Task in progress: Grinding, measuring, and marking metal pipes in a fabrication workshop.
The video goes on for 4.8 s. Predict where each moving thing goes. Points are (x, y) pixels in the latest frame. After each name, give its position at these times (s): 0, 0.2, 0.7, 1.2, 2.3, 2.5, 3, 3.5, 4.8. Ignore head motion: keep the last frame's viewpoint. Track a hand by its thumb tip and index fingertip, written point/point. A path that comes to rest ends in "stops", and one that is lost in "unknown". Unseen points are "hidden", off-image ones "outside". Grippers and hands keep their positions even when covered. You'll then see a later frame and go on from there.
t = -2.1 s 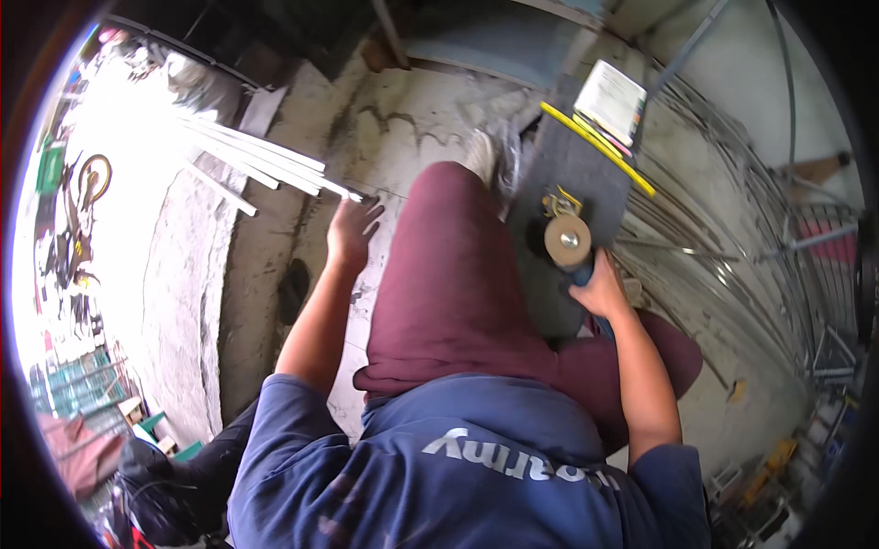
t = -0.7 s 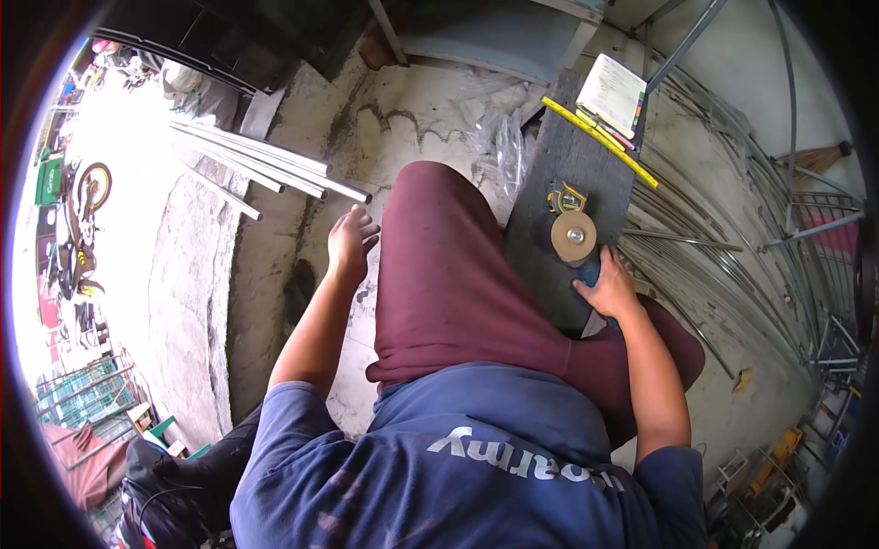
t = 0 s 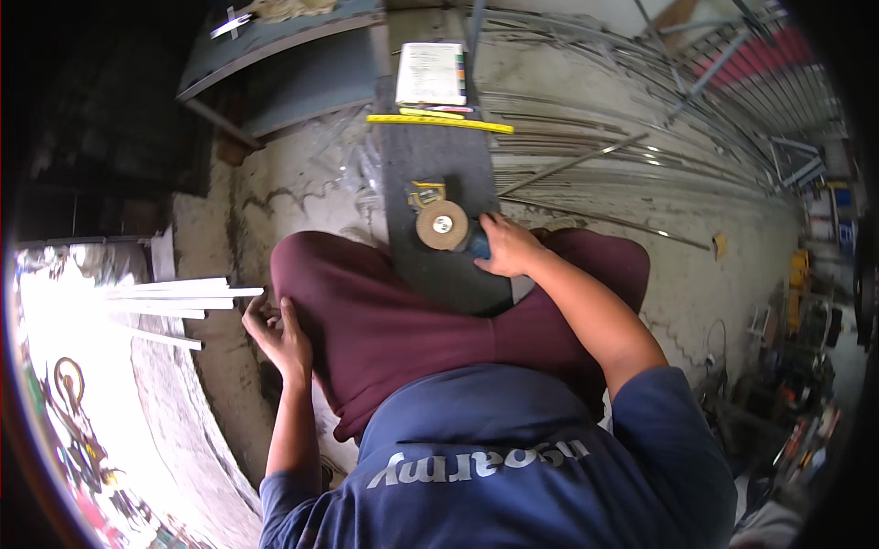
blue angle grinder: (470, 239) (464, 240) (467, 245) (490, 242) (502, 250) stops
long shiny steel pipe: hidden hidden hidden hidden hidden hidden hidden (613, 182) (678, 174)
left hand: (285, 301)/(267, 299) (307, 290)/(285, 279) (381, 176)/(375, 149) (524, 181)/(528, 163) (500, 200)/(501, 198) (508, 192)/(508, 183) (461, 177)/(466, 168) (515, 198)/(495, 196) (574, 161)/(587, 145)
right hand: (479, 261)/(484, 217) (473, 262)/(477, 219) (491, 275)/(491, 236) (528, 273)/(520, 259) (529, 243)/(534, 244) (530, 260)/(538, 246) (527, 241)/(528, 247) (511, 234)/(515, 238) (539, 198)/(528, 175)

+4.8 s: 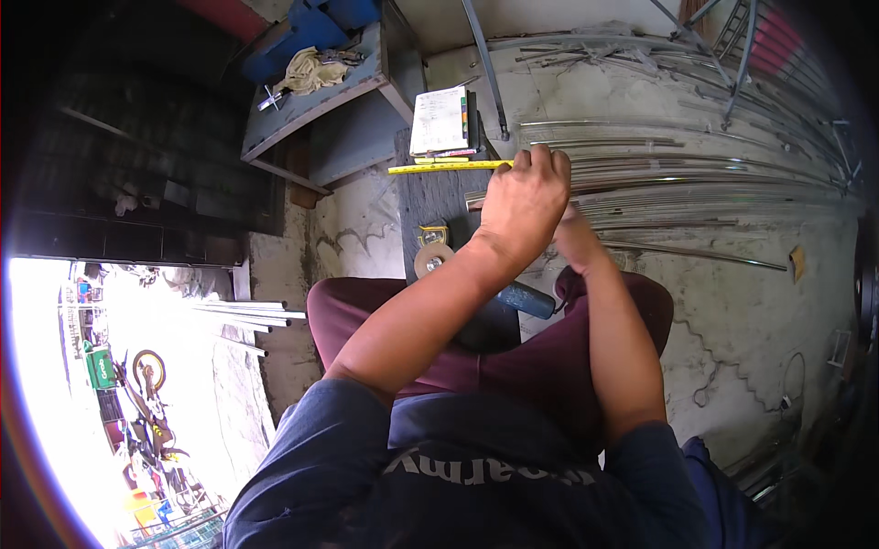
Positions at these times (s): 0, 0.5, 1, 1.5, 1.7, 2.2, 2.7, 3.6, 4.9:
blue angle grinder: (497, 290) (465, 273) (532, 219) (561, 213) (572, 208) (575, 210) (572, 209) stops
long shiny steel pipe: (687, 178) (705, 169) (723, 134) (724, 130) (726, 137) (727, 140) (729, 138) stops
left hand: (539, 190)/(549, 169) (583, 172)/(558, 184) (637, 120)/(623, 135) (656, 115)/(636, 130) (655, 130)/(638, 147) (654, 130)/(637, 149) (660, 127)/(637, 147) (653, 143)/(634, 133) (658, 134)/(640, 137)
right hand: (536, 231)/(527, 209) (483, 286)/(485, 250) (509, 237)/(502, 203) (566, 192)/(543, 166) (562, 201)/(545, 169) (538, 223)/(567, 165) (536, 221)/(564, 166) (536, 217)/(566, 164) (537, 212)/(566, 162)

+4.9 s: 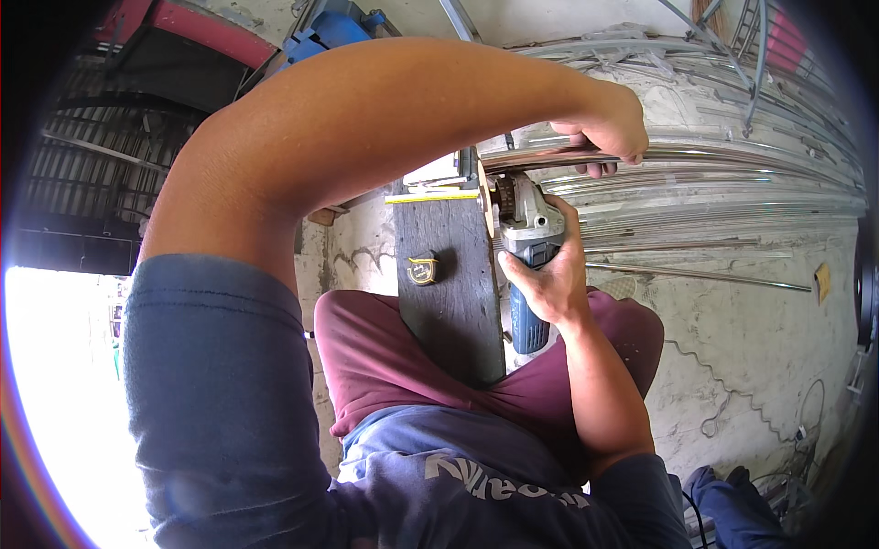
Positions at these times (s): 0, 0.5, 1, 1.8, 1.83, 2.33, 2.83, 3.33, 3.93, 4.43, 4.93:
blue angle grinder: (527, 253) (526, 251) (515, 256) (523, 246) (524, 247) (522, 243) (509, 249) (475, 244) (467, 243) (450, 233) (443, 244)
long shiny steel pipe: (735, 155) (734, 158) (728, 149) (728, 154) (730, 153) (733, 153) (735, 146) (696, 212) (495, 380) (427, 386) (430, 336)
left hand: (642, 161)/(623, 165) (643, 142)/(635, 172) (641, 136)/(631, 174) (643, 151)/(624, 169) (644, 151)/(624, 169) (645, 163)/(622, 160) (628, 157)/(603, 147) (344, 311)/(306, 282) (264, 389)/(244, 406) (278, 390)/(261, 400) (332, 359)/(324, 349)
right hand: (504, 256)/(539, 199) (502, 262)/(529, 202) (491, 269)/(518, 205) (497, 254)/(531, 195) (497, 254)/(531, 195) (496, 250)/(533, 194) (505, 243)/(512, 195) (461, 218)/(462, 225) (468, 273)/(485, 247) (467, 252)/(474, 218) (444, 358)/(433, 323)

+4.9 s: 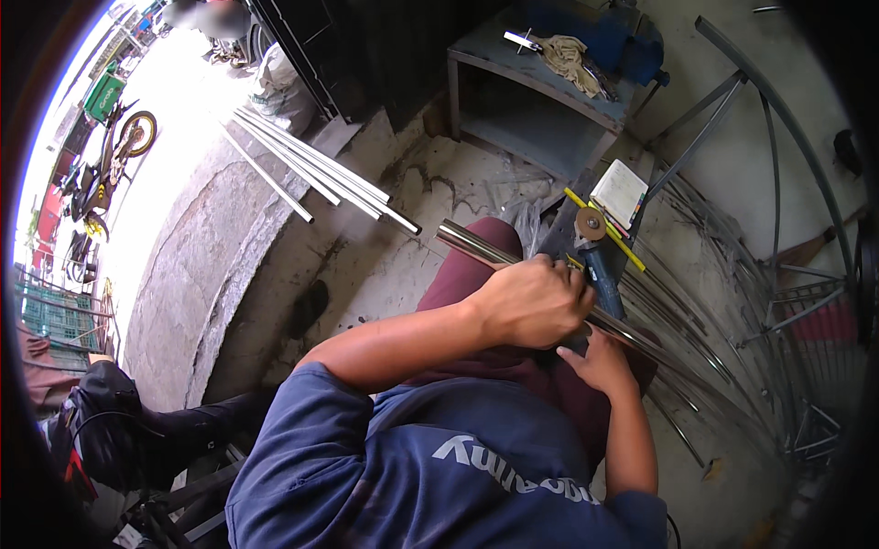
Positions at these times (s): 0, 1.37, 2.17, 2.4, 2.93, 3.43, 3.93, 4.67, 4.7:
long shiny steel pipe: (639, 343) (556, 311) (543, 329) (515, 339) (506, 347) (526, 336) (488, 289) (457, 297) (457, 297)
white marker pen: hidden hidden (613, 221) (613, 221) (613, 221) (616, 226) (623, 233) (603, 356) (601, 361)
left hand: (570, 309)/(566, 294) (325, 211)/(308, 184) (327, 189)/(322, 193) (324, 203)/(322, 201) (328, 246)/(341, 196) (385, 232)/(388, 201) (398, 278)/(404, 253) (564, 357)/(561, 338) (564, 361)/(558, 343)
right hand: (564, 351)/(578, 321) (621, 339)/(626, 341) (580, 366)/(594, 368) (603, 318)/(610, 317) (622, 235)/(622, 231) (622, 248)/(620, 240) (633, 251)/(631, 244) (604, 348)/(610, 338) (602, 352)/(608, 342)

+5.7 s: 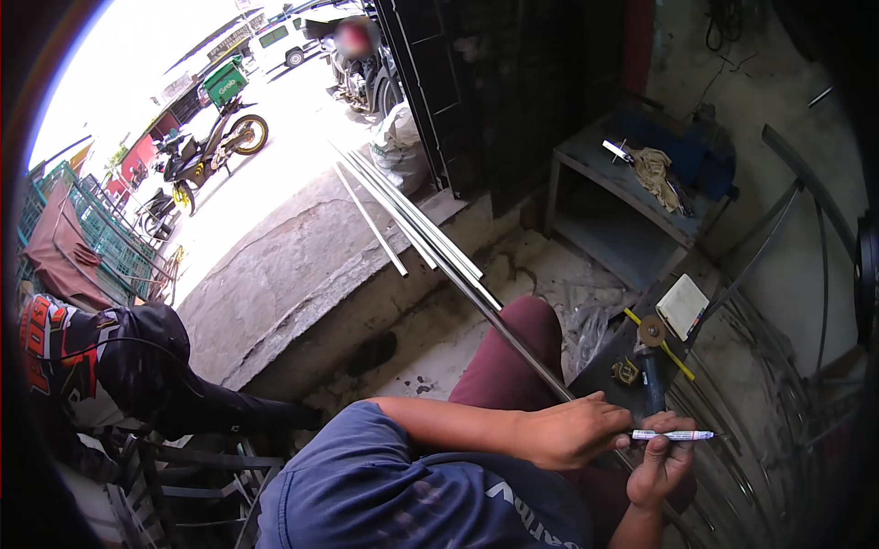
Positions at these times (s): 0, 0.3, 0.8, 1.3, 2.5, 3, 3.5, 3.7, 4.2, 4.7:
yellow tape measure: (625, 371) (625, 371) (625, 371) hidden (640, 423) (658, 446) (630, 430) (672, 466) (683, 484) (713, 490)
white marker pen: (673, 435) (671, 433) (643, 405) (615, 383) (633, 424) (662, 444) (627, 422) (676, 465) (688, 493) (728, 499)
left hand: (620, 444)/(614, 436) (624, 446)/(615, 437) (593, 432)/(589, 421) (557, 414)/(553, 398) (559, 351)/(555, 338) (508, 300)/(519, 310) (557, 336)/(565, 352) (466, 243)/(473, 251) (399, 184)/(405, 189) (368, 200)/(368, 198)
right hand: (654, 439)/(657, 428) (653, 434)/(653, 427) (617, 426)/(639, 384) (616, 377)/(620, 364) (630, 433)/(649, 411) (652, 448)/(668, 445) (626, 423)/(641, 422) (673, 471)/(688, 467) (682, 495)/(695, 492) (717, 512)/(731, 502)

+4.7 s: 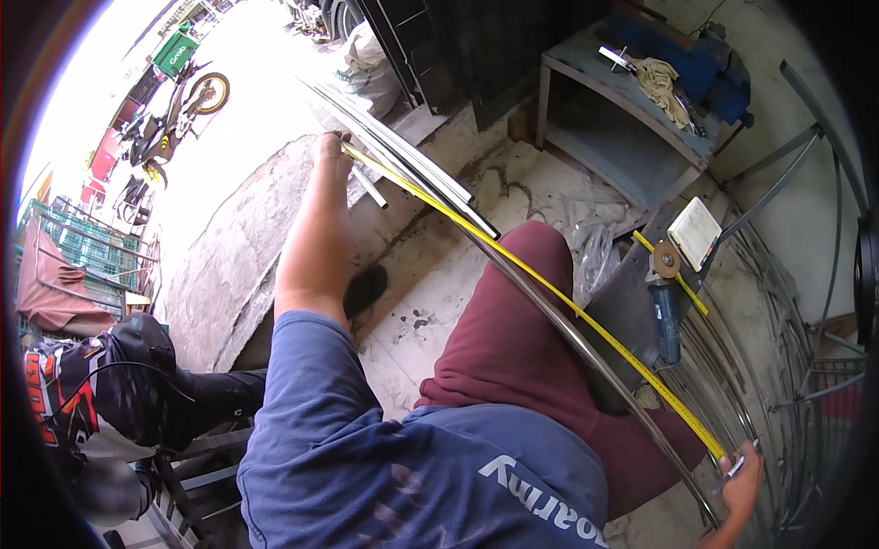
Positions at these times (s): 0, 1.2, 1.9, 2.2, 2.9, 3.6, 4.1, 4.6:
yellow tape measure: (729, 465) (683, 431) (694, 428) (691, 429) (732, 454) (746, 466) (668, 413) (684, 422)
white marker pen: (739, 463) (682, 441) (695, 440) (689, 440) (739, 462) (750, 470) (669, 423) (685, 424)
left hand: (333, 131)/(333, 129) (382, 113)/(389, 119) (370, 110)/(376, 118) (368, 114)/(373, 117) (337, 115)/(334, 113) (340, 114)/(308, 103) (454, 138)/(468, 142) (491, 164)/(467, 142)
right hand: (725, 468)/(739, 460) (678, 425)/(690, 431) (692, 422)/(704, 427) (688, 426)/(697, 431) (731, 461)/(743, 452) (741, 469)/(759, 452) (663, 408)/(676, 415) (681, 420)/(691, 420)

